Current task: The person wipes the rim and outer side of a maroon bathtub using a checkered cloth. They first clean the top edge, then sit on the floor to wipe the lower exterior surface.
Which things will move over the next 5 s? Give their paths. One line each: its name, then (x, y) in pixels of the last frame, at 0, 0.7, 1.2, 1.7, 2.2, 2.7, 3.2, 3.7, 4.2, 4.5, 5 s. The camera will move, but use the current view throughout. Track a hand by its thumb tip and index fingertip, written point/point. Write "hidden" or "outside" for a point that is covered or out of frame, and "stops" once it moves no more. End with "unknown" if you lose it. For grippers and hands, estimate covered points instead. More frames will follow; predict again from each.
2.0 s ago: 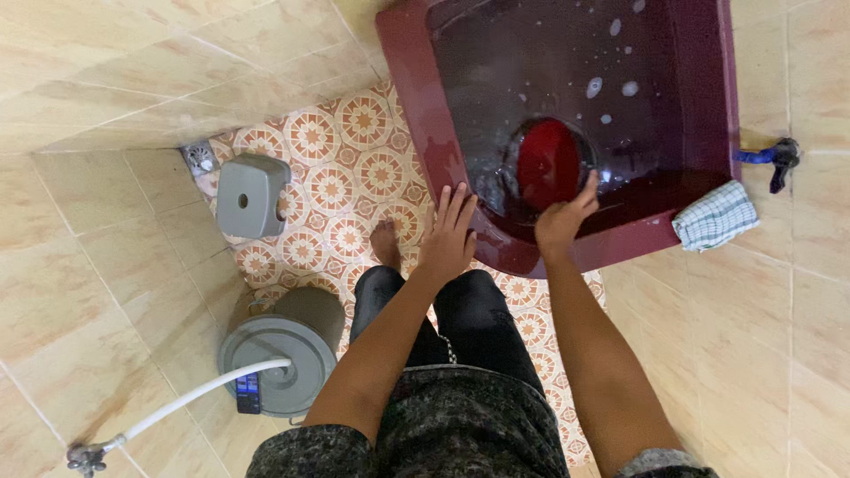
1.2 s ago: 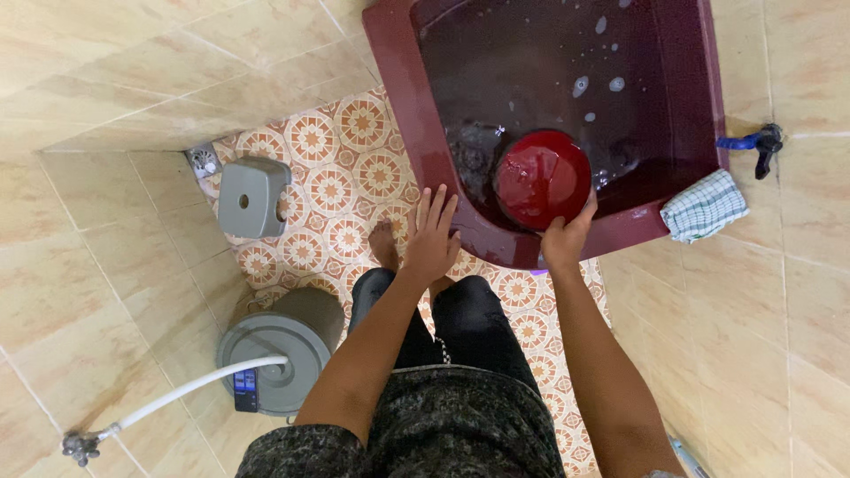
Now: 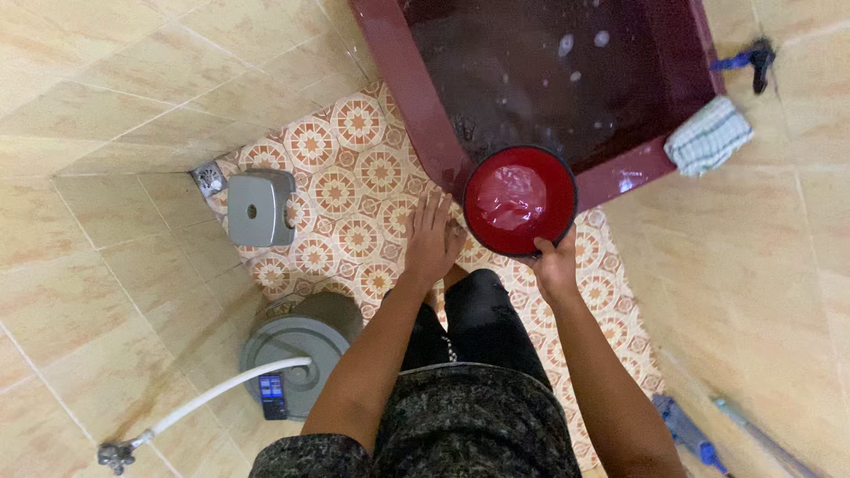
red plastic water scoop bowl: (519, 200) (471, 290) (504, 277) (531, 286) (568, 283) (566, 239) (560, 177) (545, 119) (537, 84) (531, 81) (588, 43)
left hand: (458, 231)/(445, 195) (421, 280)/(428, 270) (455, 266)/(455, 256) (479, 269)/(479, 252) (516, 260)/(511, 241) (515, 250)/(512, 226) (522, 220)/(500, 186) (508, 156)/(493, 124) (502, 122)/(486, 91) (503, 123)/(486, 95) (545, 125)/(525, 106)
right hand: (537, 239)/(557, 207) (501, 314)/(505, 290) (533, 301)/(532, 281) (561, 290)/(552, 287) (600, 289)/(585, 275) (598, 254)/(594, 230) (585, 204)/(585, 189) (567, 151)/(568, 136) (560, 121)/(570, 94) (560, 126)/(571, 92) (614, 114)/(612, 86)

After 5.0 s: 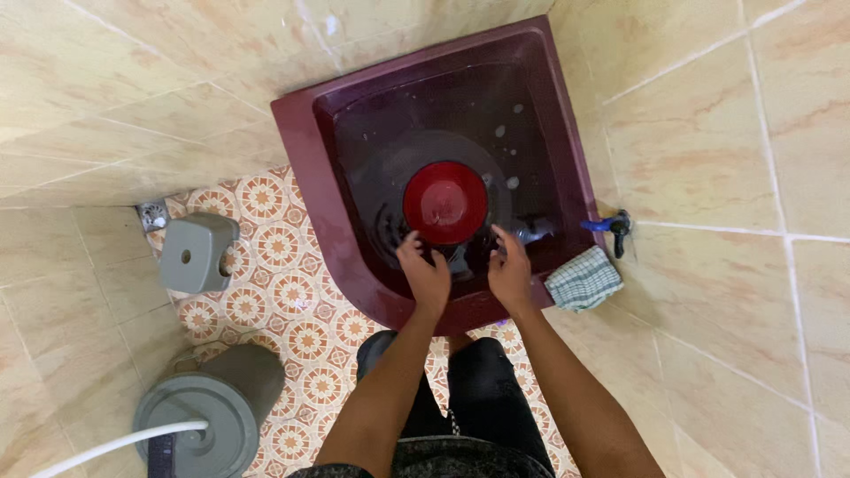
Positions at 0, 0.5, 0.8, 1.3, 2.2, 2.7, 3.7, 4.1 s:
checkered cloth: (583, 279) (578, 273) (576, 276) (577, 275) (522, 307) (458, 327) (414, 336) (419, 329)
left hand: (435, 251)/(417, 231) (541, 286)/(542, 265) (562, 291)/(557, 266) (566, 286)/(563, 272) (515, 331)/(514, 305) (457, 352)/(467, 333) (367, 338)/(407, 331) (392, 348)/(405, 336)
right hand: (495, 253)/(494, 228) (588, 284)/(590, 261) (597, 297)/(603, 274) (594, 303)/(608, 285) (545, 331)/(564, 306) (494, 347)/(497, 327) (412, 357)/(430, 328) (420, 352)/(427, 326)

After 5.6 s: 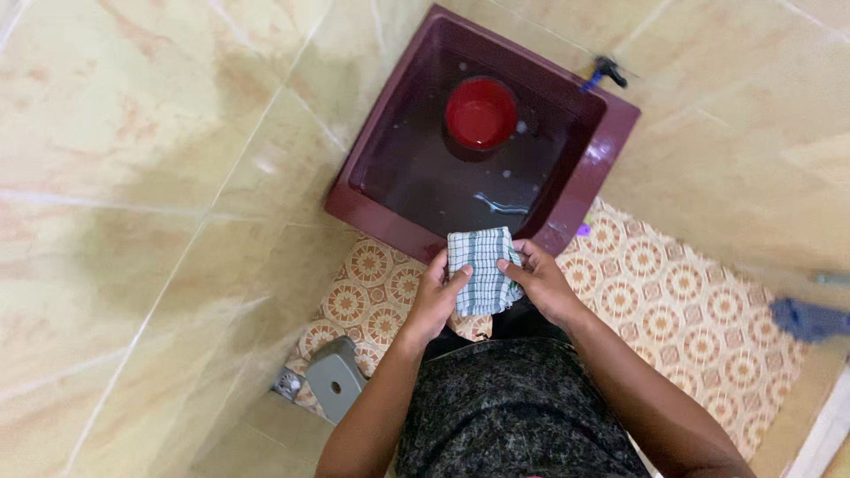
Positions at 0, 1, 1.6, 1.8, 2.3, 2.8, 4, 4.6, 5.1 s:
checkered cloth: (482, 270) (517, 339) (492, 355) (462, 343) (374, 298) (363, 244) (360, 207) (357, 202) (340, 194)
left hand: (470, 268)/(473, 251) (500, 342)/(497, 305) (471, 359)/(469, 318) (443, 344)/(446, 307) (356, 292)/(357, 259) (342, 244)/(347, 218) (370, 228)/(376, 198) (365, 223)/(374, 197) (351, 211)/(356, 183)
right hand: (500, 262)/(496, 252) (537, 342)/(537, 324) (508, 364)/(512, 341) (478, 354)/(484, 332) (390, 306)/(407, 289) (378, 258)/(390, 243) (377, 248)/(382, 224) (379, 241)/(385, 217) (390, 234)/(398, 214)

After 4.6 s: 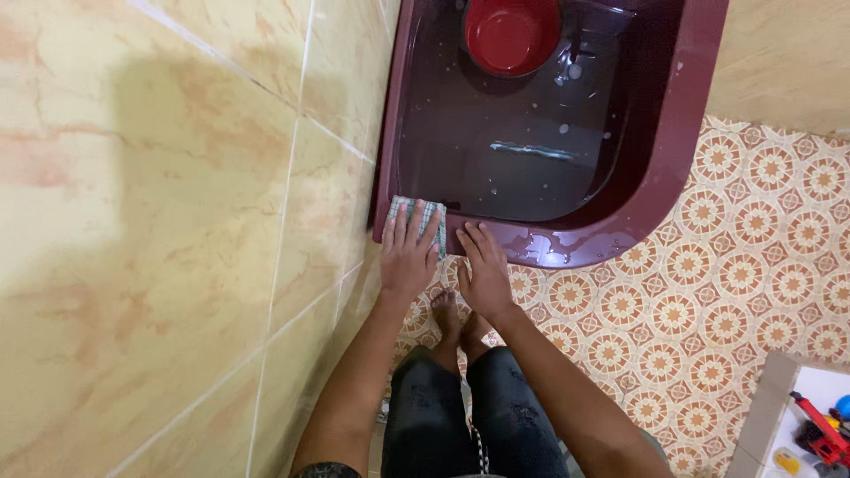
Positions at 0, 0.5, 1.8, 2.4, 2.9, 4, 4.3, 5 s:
checkered cloth: (417, 224) (394, 222) (408, 219) (417, 231) (430, 229) (398, 220) (411, 235) (443, 228)
left hand: (435, 246)/(436, 211) (413, 238)/(409, 202) (429, 236)/(429, 203) (436, 251)/(439, 218) (450, 249)/(452, 216) (417, 233)/(411, 200) (430, 256)/(430, 223) (466, 244)/(466, 211)
right hand: (462, 263)/(460, 232) (471, 250)/(473, 222) (479, 236)/(486, 212) (480, 237)/(486, 214) (482, 238)/(487, 214) (481, 241)/(484, 211) (479, 251)/(485, 219) (511, 258)/(514, 229)

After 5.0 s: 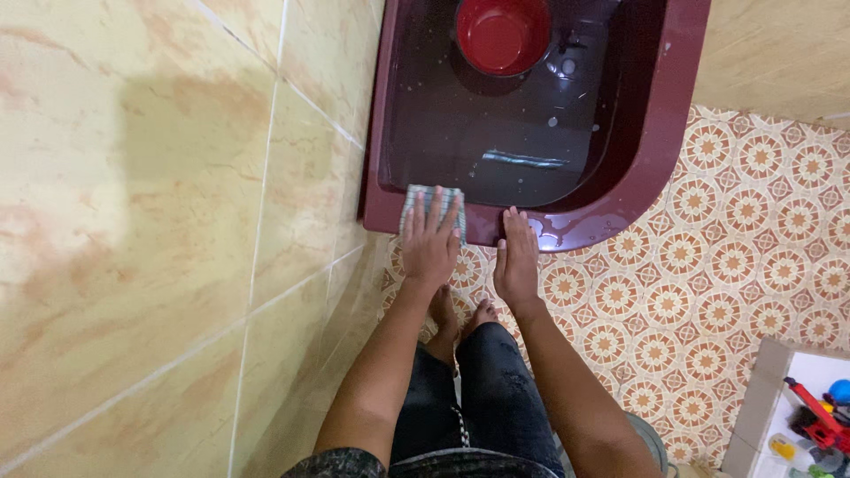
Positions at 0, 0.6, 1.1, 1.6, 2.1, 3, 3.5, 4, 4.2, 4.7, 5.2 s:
checkered cloth: (433, 212) (464, 217) (453, 211) (476, 220) (487, 230) (546, 232) (549, 231) (525, 239) (565, 241) (544, 231) (543, 237)
left hand: (457, 228)/(457, 195) (486, 233)/(489, 201) (473, 225)/(469, 191) (492, 237)/(497, 205) (505, 247)/(507, 216) (473, 259)/(472, 213) (483, 254)/(482, 210) (484, 263)/(487, 213) (485, 265)/(487, 212) (487, 265)/(488, 212) (492, 264)/(502, 211)
right hand: (503, 240)/(505, 212) (517, 244)/(521, 215) (520, 246)/(526, 217) (537, 257)/(542, 232) (519, 263)/(520, 235) (532, 231)/(549, 204) (525, 237)/(539, 204) (500, 252)/(507, 220) (547, 242)/(555, 211) (519, 239)/(530, 206) (514, 248)/(527, 216)

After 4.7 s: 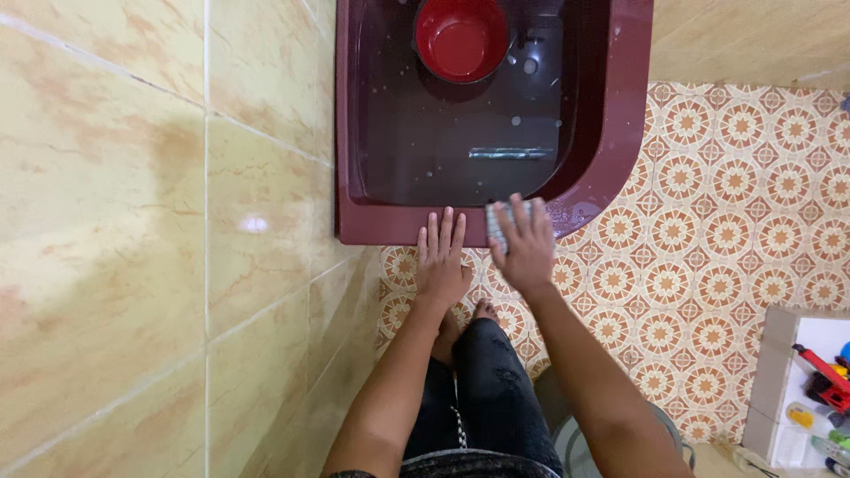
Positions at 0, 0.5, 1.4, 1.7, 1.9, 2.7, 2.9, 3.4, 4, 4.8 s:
checkered cloth: (517, 226) (515, 232) (544, 216) (543, 230) (561, 213) (556, 229) (567, 221) (570, 221) (589, 200) (605, 196)
left hand: (465, 266)/(459, 214) (470, 265)/(471, 211) (483, 262)/(479, 204) (488, 263)/(487, 205) (490, 263)/(492, 204) (499, 269)/(496, 201) (509, 270)/(497, 203) (534, 258)/(504, 200) (569, 236)/(519, 199) (583, 249)/(536, 205)
right hand: (492, 237)/(500, 202) (488, 246)/(497, 213) (517, 219)/(534, 189) (523, 240)/(537, 214) (540, 220)/(556, 196) (535, 241)/(551, 210) (548, 233)/(561, 201) (548, 237)/(565, 203) (571, 222)/(572, 185) (590, 223)/(582, 189)

